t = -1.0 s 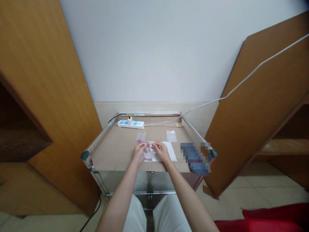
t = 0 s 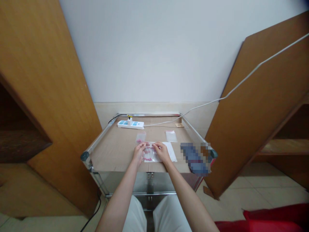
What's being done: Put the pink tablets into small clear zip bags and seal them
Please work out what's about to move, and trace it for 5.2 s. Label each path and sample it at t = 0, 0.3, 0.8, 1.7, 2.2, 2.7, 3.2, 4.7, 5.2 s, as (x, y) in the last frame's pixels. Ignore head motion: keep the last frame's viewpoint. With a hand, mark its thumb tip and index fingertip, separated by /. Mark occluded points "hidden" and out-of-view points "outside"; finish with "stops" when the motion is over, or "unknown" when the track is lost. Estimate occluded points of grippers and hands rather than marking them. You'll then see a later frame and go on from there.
small clear zip bag: (150, 153) (150, 154) (149, 153) (152, 149) (142, 134) stops
small clear zip bag: hidden hidden hidden hidden hidden hidden hidden (169, 135) (151, 146)
thin translucent scoop: hidden hidden hidden (153, 139) hidden hidden hidden hidden (159, 135)
left hand: (147, 144)/(148, 144) (147, 144)/(148, 144) (145, 144)/(147, 144) (155, 156)/(149, 144) (145, 138)/(140, 131) (146, 136)/(139, 133) (145, 141)/(144, 139) (145, 144)/(145, 144) (147, 145)/(146, 142)
right hand: (154, 145)/(152, 147) (155, 145)/(153, 147) (154, 145)/(152, 147) (159, 142)/(155, 143) (159, 142)/(156, 140) (158, 141)/(155, 141) (161, 140)/(161, 139) (167, 134)/(166, 134) (155, 145)/(156, 145)

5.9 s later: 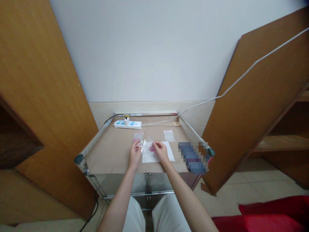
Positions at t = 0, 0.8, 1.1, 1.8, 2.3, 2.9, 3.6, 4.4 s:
left hand: (142, 148)/(140, 142) (145, 147)/(145, 148) (144, 147)/(145, 148) (146, 150)/(146, 152) (146, 150)/(146, 152) (145, 150)/(146, 152) (147, 155)/(148, 144) (146, 153)/(145, 144)
right hand: (154, 144)/(153, 145) (147, 150)/(145, 149) (148, 149)/(146, 149) (149, 151)/(149, 152) (150, 150)/(150, 150) (150, 150)/(145, 148) (149, 149)/(148, 147) (159, 150)/(159, 151)

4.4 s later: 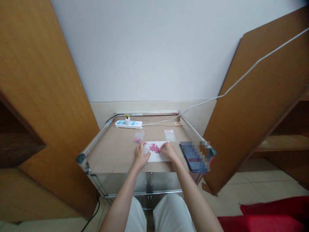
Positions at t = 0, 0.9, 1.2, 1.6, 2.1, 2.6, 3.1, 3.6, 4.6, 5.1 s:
right hand: (160, 149)/(161, 150) (152, 145)/(151, 146) (147, 146)/(147, 149) (160, 145)/(159, 145) (159, 150)/(160, 150) (158, 146)/(158, 147) (148, 149)/(145, 149) (160, 144)/(158, 144) (149, 147)/(148, 147) (157, 142)/(155, 142)

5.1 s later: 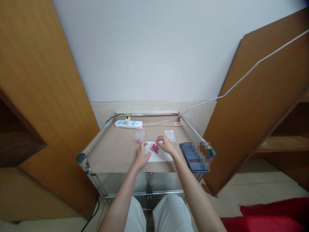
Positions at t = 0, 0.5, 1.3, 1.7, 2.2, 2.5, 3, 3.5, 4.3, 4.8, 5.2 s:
right hand: (157, 142)/(155, 142) (160, 148)/(159, 148) (152, 143)/(151, 145) (159, 147)/(159, 147) (154, 144)/(154, 144) (148, 150)/(146, 150) (154, 143)/(153, 143) (158, 146)/(157, 146) (156, 144)/(156, 144) (148, 149)/(146, 152) (156, 143)/(155, 143)

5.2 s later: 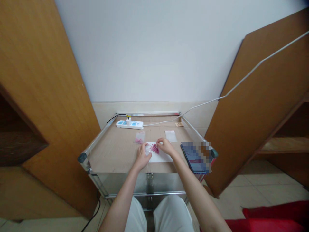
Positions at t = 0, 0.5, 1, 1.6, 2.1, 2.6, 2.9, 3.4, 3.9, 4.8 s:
left hand: (150, 154)/(148, 145) (150, 154)/(148, 145) (150, 154)/(149, 145) (150, 153)/(149, 145) (150, 154)/(149, 145) (150, 153)/(149, 145) (150, 151)/(147, 144) (151, 148)/(147, 140) (151, 144)/(148, 138) (149, 145)/(149, 145)

